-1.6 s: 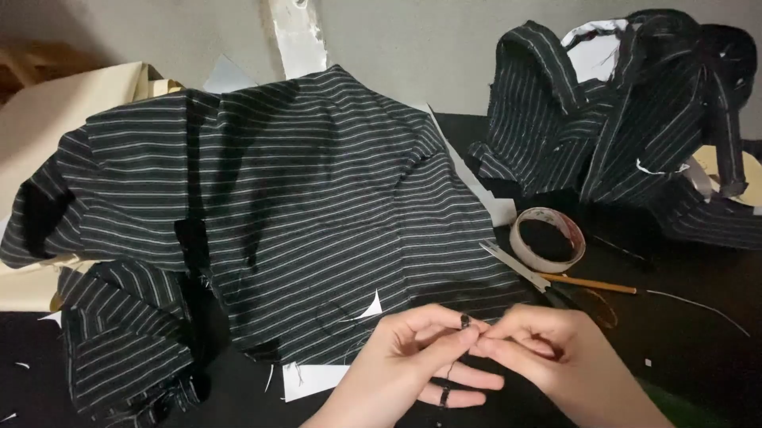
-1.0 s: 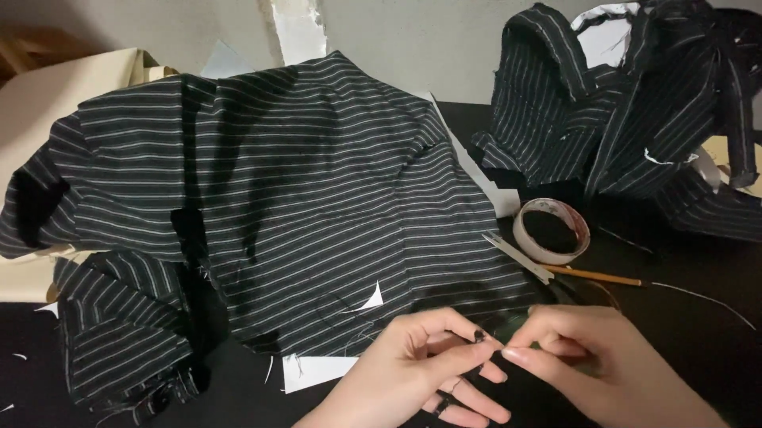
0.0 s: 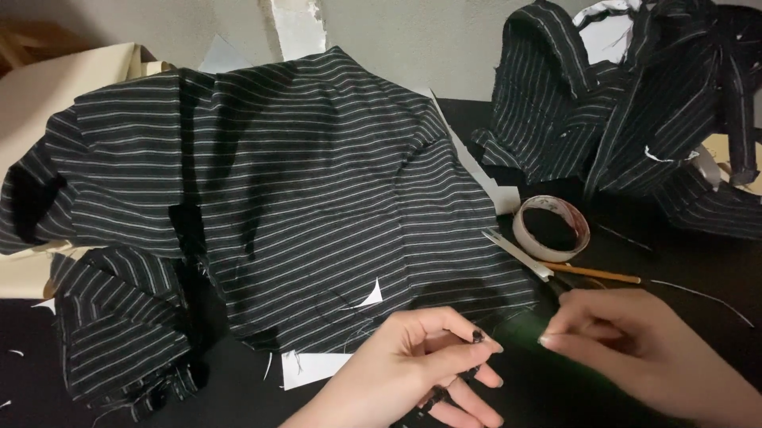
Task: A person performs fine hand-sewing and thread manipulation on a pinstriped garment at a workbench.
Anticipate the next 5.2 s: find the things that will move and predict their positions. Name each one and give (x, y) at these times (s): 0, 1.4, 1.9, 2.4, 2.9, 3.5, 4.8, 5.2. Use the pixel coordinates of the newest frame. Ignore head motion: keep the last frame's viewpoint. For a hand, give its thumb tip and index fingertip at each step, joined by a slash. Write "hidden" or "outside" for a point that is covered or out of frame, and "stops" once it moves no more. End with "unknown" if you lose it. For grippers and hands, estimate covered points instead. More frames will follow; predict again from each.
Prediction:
narrow pinstriped fabric strip: (455, 383) (510, 338) (498, 358) (526, 381) (479, 381) (453, 338) (414, 322) (417, 332)
needle with black thread: (533, 342) (511, 337) (522, 344) (509, 338) (479, 340) (452, 320) (511, 337) (543, 361)
left hand: (490, 344)/(496, 355) (507, 402)/(497, 309) (488, 352)/(499, 343) (482, 337)/(494, 334) (468, 318)/(474, 337) (448, 302)/(454, 316) (427, 287)/(448, 267) (427, 282)/(471, 277)
right hand: (546, 336)/(555, 362) (540, 331)/(529, 330) (550, 340)/(540, 341) (543, 339)/(532, 356) (498, 357)/(482, 357) (461, 373)/(474, 365) (530, 344)/(522, 356) (561, 362)/(563, 368)

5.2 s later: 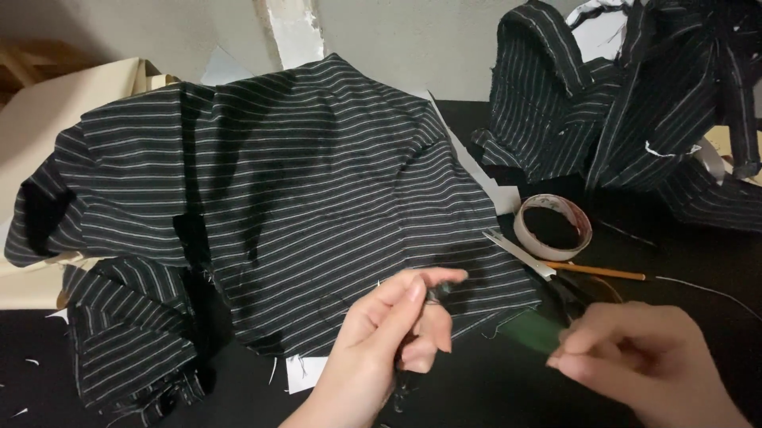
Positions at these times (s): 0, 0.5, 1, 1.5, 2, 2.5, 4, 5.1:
narrow pinstriped fabric strip: (414, 333) (429, 332) (425, 363) (419, 354) (472, 367) (494, 363) (492, 380) (493, 381)
needle with black thread: (542, 359) (564, 328) (574, 302) (580, 328) (509, 332) (502, 344) (483, 358) (468, 357)
left hand: (422, 283)/(466, 277) (439, 307)/(449, 248) (442, 308)/(483, 283) (444, 311)/(475, 271) (498, 369)/(510, 304) (507, 382)/(519, 314) (486, 363)/(467, 380) (465, 334)/(454, 364)
right hand: (560, 360)/(562, 366) (576, 323)/(577, 337) (597, 295)/(586, 310) (591, 327)/(599, 347) (517, 347)/(542, 359) (504, 352)/(519, 374) (492, 359)/(514, 383) (491, 362)/(520, 392)

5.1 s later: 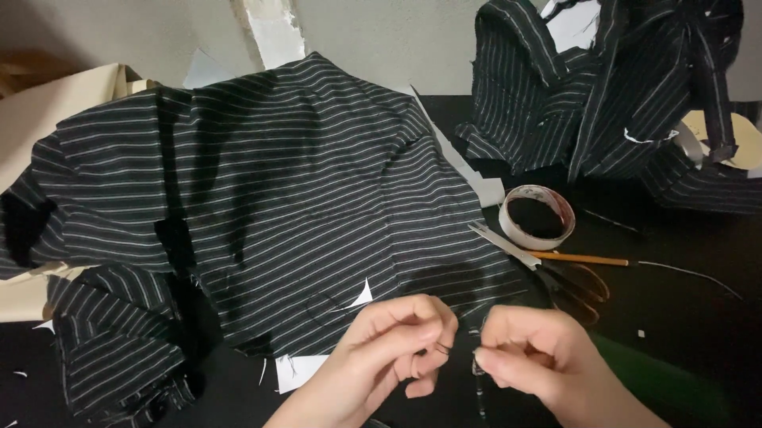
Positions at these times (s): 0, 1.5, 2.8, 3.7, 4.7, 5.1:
narrow pinstriped fabric strip: (477, 371) (458, 366) (450, 383) (472, 399) (441, 353) (430, 320)
needle with black thread: (450, 348) (454, 347) (450, 310) (471, 333) (410, 304) (388, 295)
left hand: (444, 325)/(434, 355) (464, 401)/(473, 340) (439, 354)/(481, 298) (440, 364)/(492, 331) (457, 379)/(443, 293) (430, 333)/(420, 288)
right hand: (475, 353)/(503, 381) (473, 367)/(482, 386) (485, 304)/(490, 324) (466, 374)/(482, 389) (493, 342)/(504, 363) (505, 330)/(495, 351)

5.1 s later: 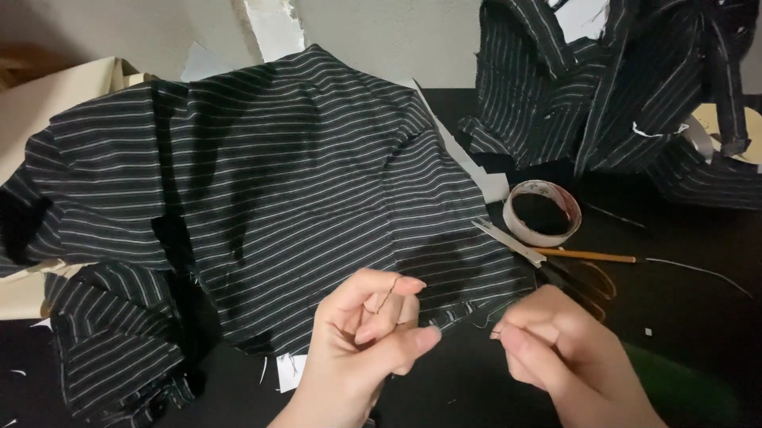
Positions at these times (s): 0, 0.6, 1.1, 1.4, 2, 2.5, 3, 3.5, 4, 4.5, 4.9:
narrow pinstriped fabric strip: (435, 321) (467, 340) (487, 357) (485, 355) (448, 344) (429, 333) (442, 345) (475, 347) (490, 360) (495, 364) (483, 362)
needle with black thread: (391, 295) (472, 348) (442, 319) (432, 305) (420, 298) (402, 279) (421, 293) (442, 308) (457, 315) (465, 329) (470, 332)
left hand: (434, 334)/(424, 289) (457, 366)/(459, 304) (474, 379)/(476, 315) (463, 370)/(457, 287) (447, 370)/(441, 271) (430, 355)/(419, 246) (444, 374)/(445, 264) (450, 369)/(462, 281) (461, 368)/(467, 282) (471, 373)/(471, 292) (474, 365)/(477, 324)
right hand: (511, 331)/(501, 352) (481, 371)/(441, 343) (480, 367)/(552, 381) (483, 371)/(543, 392) (490, 348)/(479, 369) (468, 358)/(454, 361) (468, 364)/(453, 343) (473, 369)/(476, 378) (482, 370)/(490, 377) (531, 389)/(487, 361) (489, 358)/(487, 357)

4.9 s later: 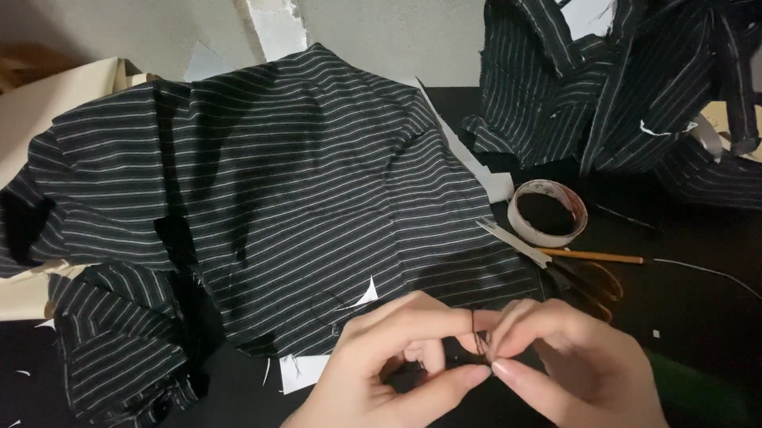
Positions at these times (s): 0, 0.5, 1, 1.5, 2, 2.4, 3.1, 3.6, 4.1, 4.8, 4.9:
narrow pinstriped fabric strip: (491, 366) (488, 377) (492, 369) (489, 385) (497, 386) (501, 397) (506, 399) (498, 398) (511, 377) (498, 354) (503, 349)
needle with black thread: (477, 335) (482, 342) (480, 348) (481, 345) (483, 346) (453, 370) (455, 366) (497, 352) (513, 327) (505, 333) (504, 323)
left hand: (482, 370)/(485, 328) (482, 374)/(492, 339) (490, 382)/(492, 342) (493, 393)/(492, 338) (497, 396)/(492, 348) (497, 416)/(464, 344) (488, 392)/(452, 322) (484, 379)/(458, 319) (500, 384)/(465, 311) (464, 338)/(466, 349) (456, 340)/(454, 355)
right hand: (497, 362)/(494, 361) (492, 369)/(481, 373) (501, 340)/(492, 361) (494, 379)/(482, 367) (501, 364)/(488, 359) (498, 366)/(491, 382) (499, 375)/(483, 364) (488, 377)/(490, 373) (509, 353)/(493, 356) (524, 328)/(508, 322) (527, 319)/(522, 316)

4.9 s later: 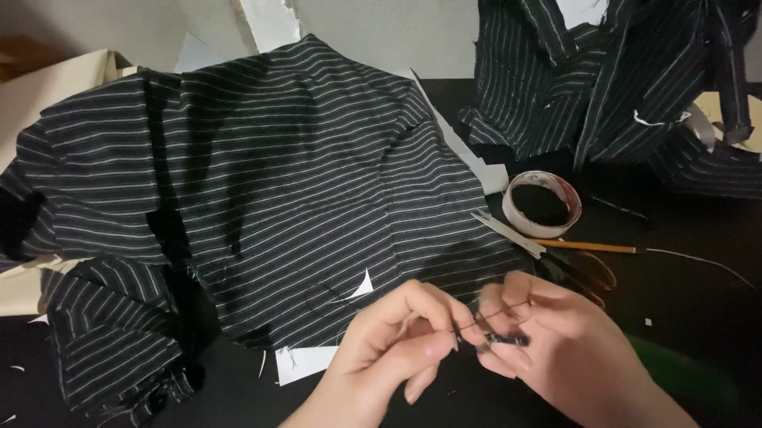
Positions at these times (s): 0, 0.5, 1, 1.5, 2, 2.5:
narrow pinstriped fabric strip: (494, 339) (490, 375) (454, 346) (408, 301) (418, 332) (412, 320)
needle with black thread: (495, 314) (482, 316) (453, 296) (369, 279) (378, 290) (402, 292)
left hand: (447, 330)/(445, 345) (460, 347)/(503, 342) (398, 291)/(436, 239) (384, 284)/(370, 262) (415, 319)/(369, 242) (433, 328)/(388, 236)
right hand: (518, 310)/(513, 307) (492, 318)/(464, 313) (490, 335)/(492, 360) (485, 365)/(501, 388) unknown

